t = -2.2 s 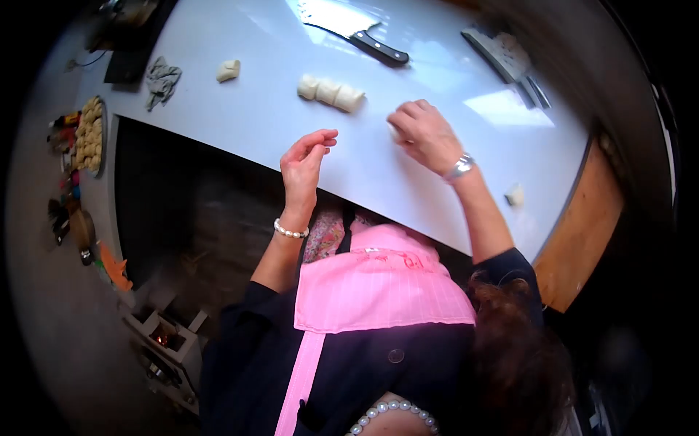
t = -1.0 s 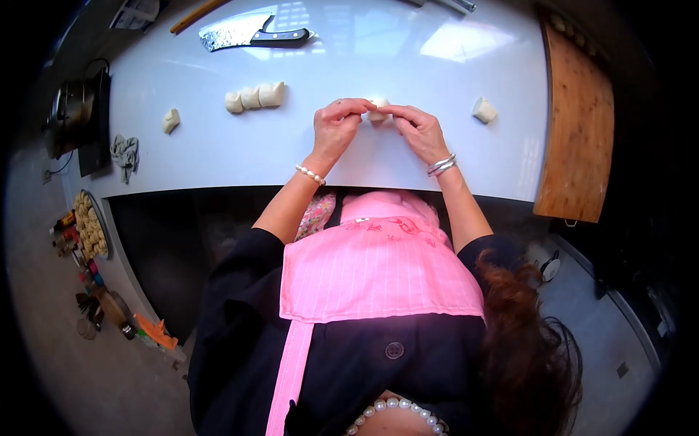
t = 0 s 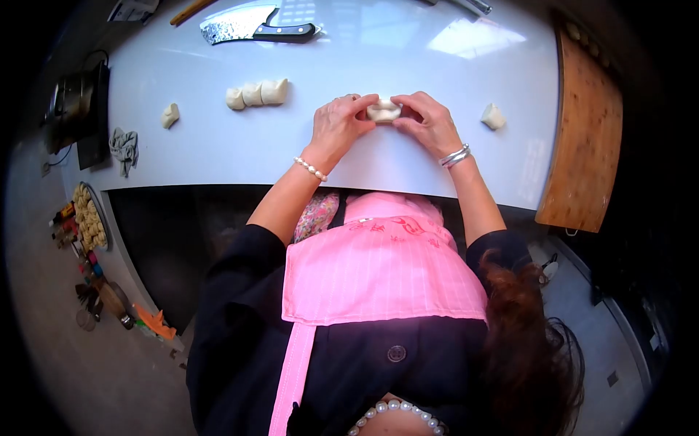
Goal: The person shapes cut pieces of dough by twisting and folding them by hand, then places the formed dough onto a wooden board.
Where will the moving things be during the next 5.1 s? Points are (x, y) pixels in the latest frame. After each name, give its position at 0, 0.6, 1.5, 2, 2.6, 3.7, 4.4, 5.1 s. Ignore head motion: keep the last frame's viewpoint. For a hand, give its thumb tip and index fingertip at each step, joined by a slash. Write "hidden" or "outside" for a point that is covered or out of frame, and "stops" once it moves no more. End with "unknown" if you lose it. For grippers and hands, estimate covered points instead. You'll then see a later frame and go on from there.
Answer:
white dough piece: (383, 110) (386, 110) (442, 117) (427, 95) (488, 96) (615, 70) (618, 73) (622, 78)
white dough piece: (274, 92) (274, 92) (274, 92) (274, 92) (274, 92) (274, 92) (274, 92) (367, 68)
left hand: (371, 123)/(375, 105) (371, 113)/(373, 107) (418, 109)/(405, 99) (419, 94)/(423, 74) (470, 99)/(471, 95) (459, 81)/(458, 71) (275, 101)/(272, 92) (280, 119)/(284, 107)
right hand: (401, 122)/(398, 102) (403, 116)/(401, 106) (466, 126)/(477, 109) (439, 103)/(442, 88) (500, 116)/(496, 81) (606, 64)/(612, 67) (489, 61)/(488, 42) (378, 81)/(376, 75)

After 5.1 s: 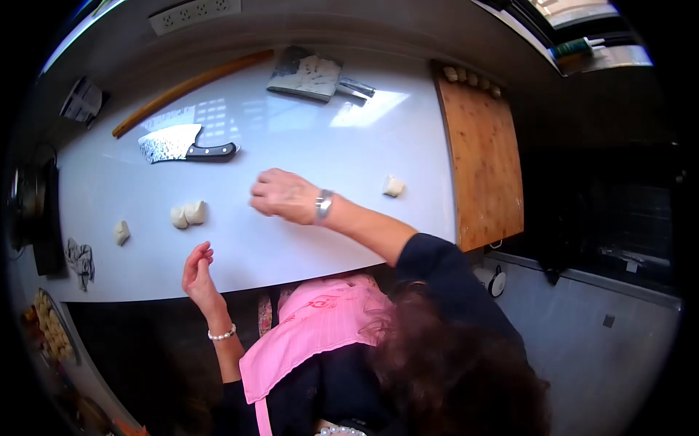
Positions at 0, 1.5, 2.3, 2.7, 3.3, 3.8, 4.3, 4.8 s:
white dough piece: (260, 198) (307, 203) (313, 197) (351, 179) (363, 196) (388, 185) (431, 153) (477, 98)
left hand: (202, 257)/(203, 246) (280, 198)/(288, 192) (296, 194)/(296, 194) (316, 179)/(319, 179) (345, 199)/(344, 192) (377, 191)/(380, 176) (410, 158)/(412, 155) (401, 142)/(407, 137)
right hand: (271, 209)/(268, 205) (329, 215)/(327, 202) (329, 206)/(328, 198) (381, 200)/(383, 187) (381, 203)/(376, 183) (390, 192)/(396, 178) (452, 171)/(441, 143) (472, 98)/(481, 95)

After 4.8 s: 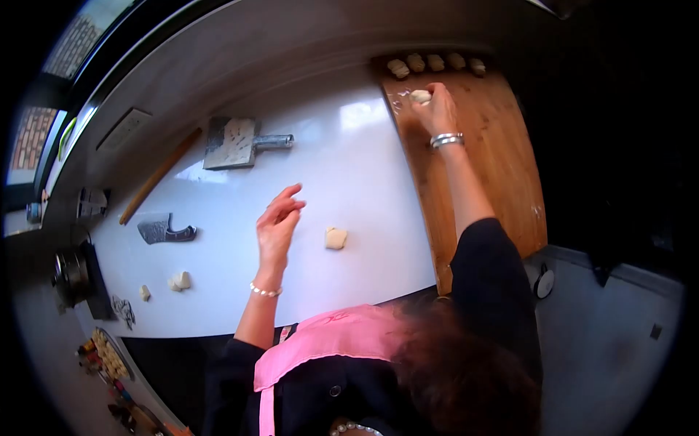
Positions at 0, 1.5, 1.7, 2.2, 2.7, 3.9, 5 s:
white dough piece: (421, 97) (436, 109) stops
white dough piece: (183, 280) (221, 280) (216, 283) (236, 274) (234, 277) (234, 282) (202, 314)
left hand: (296, 212)/(301, 204) (191, 290)/(190, 285) (217, 272)/(219, 269) (234, 274)/(236, 272) (231, 277)/(235, 276) (231, 281)/(230, 282) (207, 305)/(207, 302)
right hand: (413, 100)/(428, 88) (234, 273)/(225, 272) (228, 274)/(220, 267) (246, 269)/(246, 262) (245, 279)/(242, 273) (253, 277)/(251, 272) (216, 314)/(210, 310)

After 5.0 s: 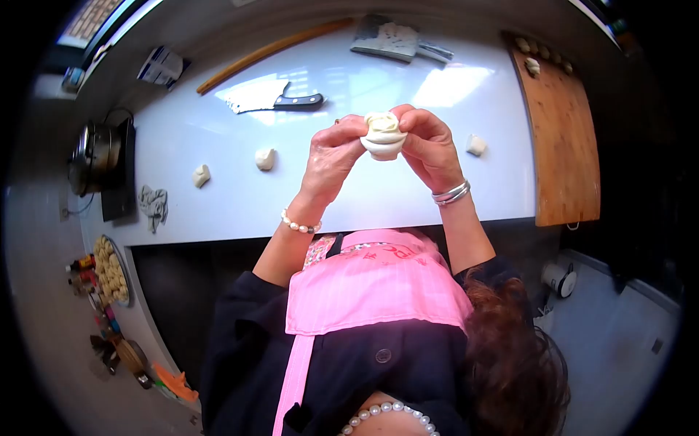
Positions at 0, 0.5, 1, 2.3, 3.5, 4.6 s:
white dough piece: (383, 135) (435, 140) (501, 121) (541, 67) stops
white dough piece: (265, 159) (265, 159) (265, 159) (261, 157) (308, 175) (311, 176)
left hand: (370, 142)/(374, 135) (457, 139)/(464, 135) (526, 123)/(527, 120) (254, 170)/(253, 150) (291, 182)/(293, 176) (301, 189)/(300, 172)
right hand: (402, 141)/(402, 128) (475, 138)/(473, 132) (533, 120)/(533, 111) (373, 132)/(365, 115) (329, 172)/(324, 167) (327, 182)/(321, 164)

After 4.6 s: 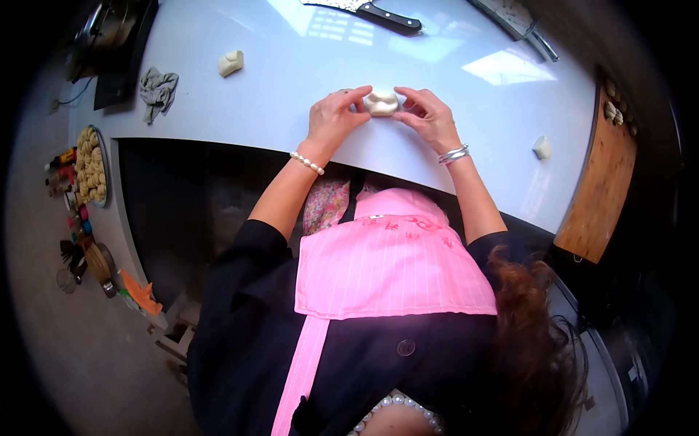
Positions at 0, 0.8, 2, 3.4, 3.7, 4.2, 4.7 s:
white dough piece: (381, 102) (399, 91) (510, 124) (626, 122) (631, 144) (638, 196) (638, 196)
white dough end piece: (230, 63) (230, 63) (230, 63) (230, 63) (230, 63) (230, 63) (303, 17)
left hand: (362, 112)/(370, 92) (377, 94)/(374, 90) (486, 115)/(492, 111) (529, 124)/(526, 108) (506, 125)/(505, 109) (395, 114)/(397, 103) (315, 193)/(313, 181)
right hand: (398, 116)/(399, 93) (427, 108)/(423, 95) (502, 123)/(500, 98) (620, 120)/(626, 121) (618, 124)/(622, 122) (561, 80)/(562, 63) (316, 24)/outside

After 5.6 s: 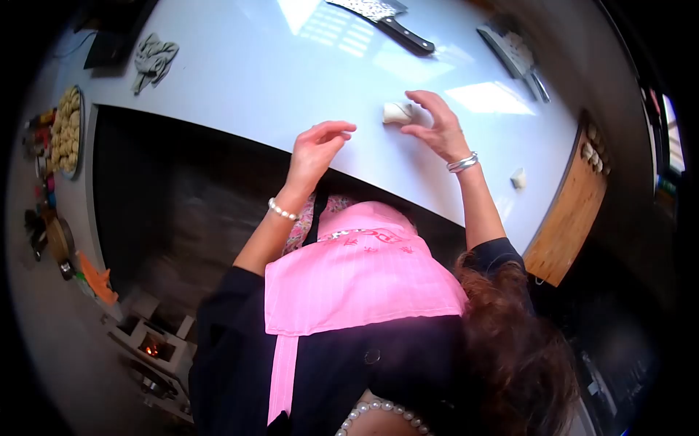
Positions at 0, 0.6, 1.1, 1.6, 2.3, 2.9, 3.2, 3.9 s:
white dough end piece: (398, 112) (396, 123) (398, 125) (396, 130) (387, 141) (391, 134) (393, 135) (406, 124)
left hand: (342, 140)/(352, 128) (384, 116)/(391, 106) (358, 130)/(364, 130) (361, 145)/(366, 146) (362, 166)/(364, 165) (364, 161)/(362, 165) (362, 154)/(361, 153) (373, 136)/(375, 133)
right hand: (407, 124)/(410, 98) (409, 121)/(403, 115) (422, 106)/(416, 108) (381, 166)/(387, 153) (372, 172)/(378, 164) (375, 170)/(382, 166) (374, 167)/(382, 163) (392, 146)/(397, 143)

